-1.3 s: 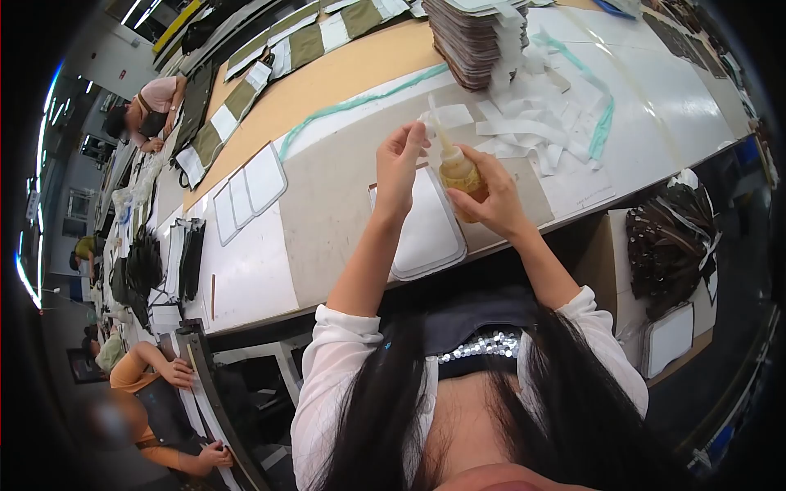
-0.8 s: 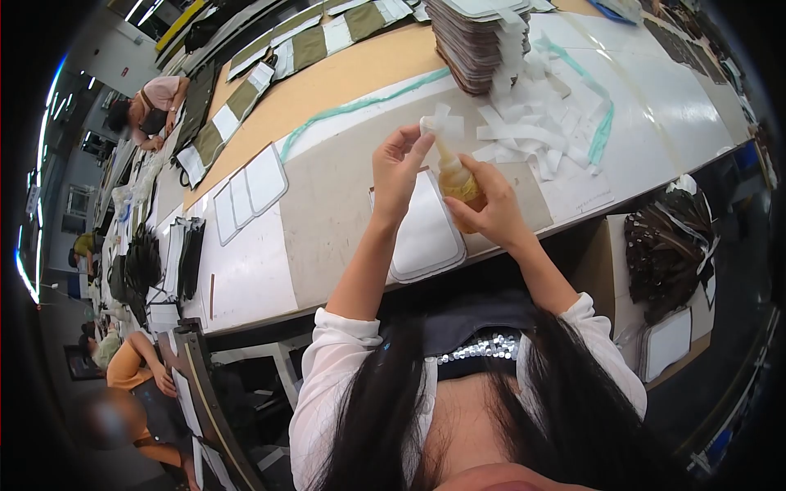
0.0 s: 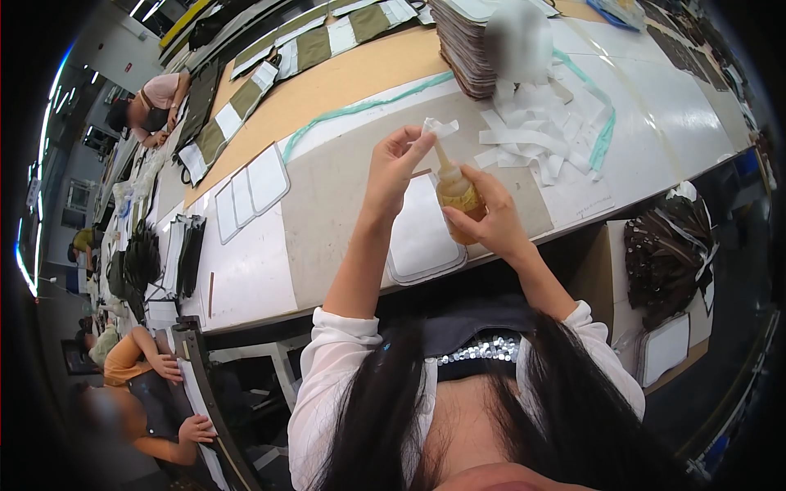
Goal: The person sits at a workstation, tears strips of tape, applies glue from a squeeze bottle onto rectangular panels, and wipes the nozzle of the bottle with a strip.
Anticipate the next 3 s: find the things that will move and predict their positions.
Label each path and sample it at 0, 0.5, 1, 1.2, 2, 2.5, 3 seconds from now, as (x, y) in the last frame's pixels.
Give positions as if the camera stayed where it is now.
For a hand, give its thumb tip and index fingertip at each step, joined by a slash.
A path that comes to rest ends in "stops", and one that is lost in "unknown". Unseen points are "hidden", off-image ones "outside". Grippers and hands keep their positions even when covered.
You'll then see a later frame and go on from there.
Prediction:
squeeze bottle of amber glue: (459, 200) (456, 213) (467, 215) (473, 188) stops
small white tape strip: (438, 128) (423, 124) (385, 108) (395, 114) (505, 107) (533, 91) hidden
left hand: (431, 136)/(435, 136) (409, 130)/(420, 125) (364, 112)/(370, 114) (388, 125)/(392, 125) (418, 130)/(449, 130) (405, 149)/(441, 140) (340, 154)/(436, 135)
right hand: (450, 211)/(460, 166) (454, 211)/(442, 176) (462, 220)/(461, 178) (469, 201)/(476, 164) (524, 117)/(522, 112) (543, 84)/(547, 80) (494, 206)/(493, 169)

